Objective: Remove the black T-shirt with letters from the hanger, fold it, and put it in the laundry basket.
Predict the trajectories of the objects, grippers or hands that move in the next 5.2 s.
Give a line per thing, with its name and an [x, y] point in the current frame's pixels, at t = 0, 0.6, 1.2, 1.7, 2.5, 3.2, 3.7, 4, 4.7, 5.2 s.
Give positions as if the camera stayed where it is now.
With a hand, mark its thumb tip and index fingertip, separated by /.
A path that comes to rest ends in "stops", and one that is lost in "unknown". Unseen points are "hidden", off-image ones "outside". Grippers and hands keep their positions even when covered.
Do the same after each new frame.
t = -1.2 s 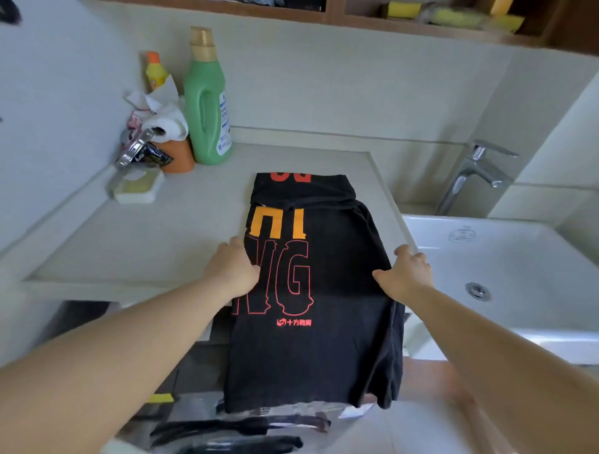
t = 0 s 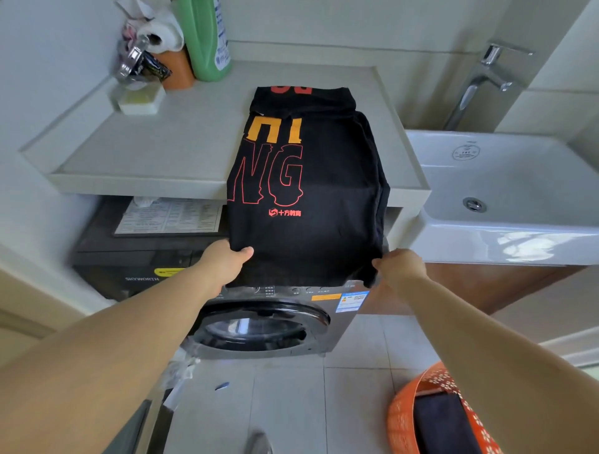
black T-shirt with letters: [309, 187] [307, 188] [311, 136] [309, 141] [308, 137] [314, 120] [315, 102] [310, 130] stops
left hand: [251, 243]/[245, 243] [246, 268]/[243, 262] [219, 132]/[231, 115] [251, 115]/[252, 122] [267, 164]/[252, 149] [239, 127]/[235, 130] [247, 51]/[251, 62] [248, 85]/[247, 100] [290, 110]/[267, 97] [274, 120]/[253, 123]
right hand: [382, 261]/[384, 269] [359, 257]/[373, 268] [408, 141]/[395, 132] [366, 130]/[370, 135] [352, 162]/[367, 145] [391, 130]/[385, 136] [369, 77]/[374, 78] [351, 86]/[355, 99] [329, 102]/[348, 96] [335, 118]/[346, 127]

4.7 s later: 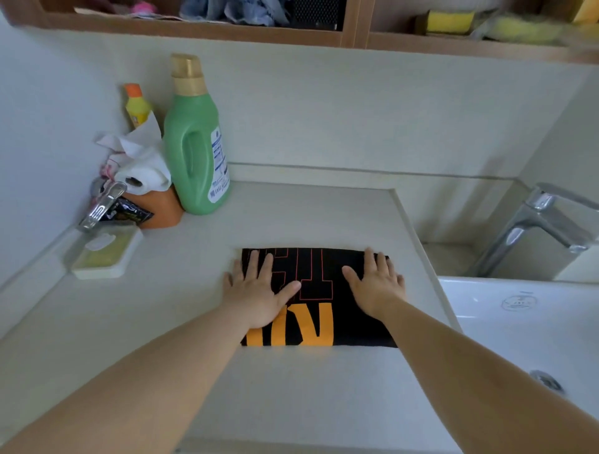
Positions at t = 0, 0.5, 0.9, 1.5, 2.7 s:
black T-shirt with letters: [318, 297] [321, 305] [432, 332] outside outside
left hand: [295, 279]/[267, 251] [274, 298]/[247, 287] [369, 285]/[365, 277] outside outside
right hand: [347, 265]/[370, 248] [359, 305]/[373, 307] [497, 359]/[494, 351] unknown

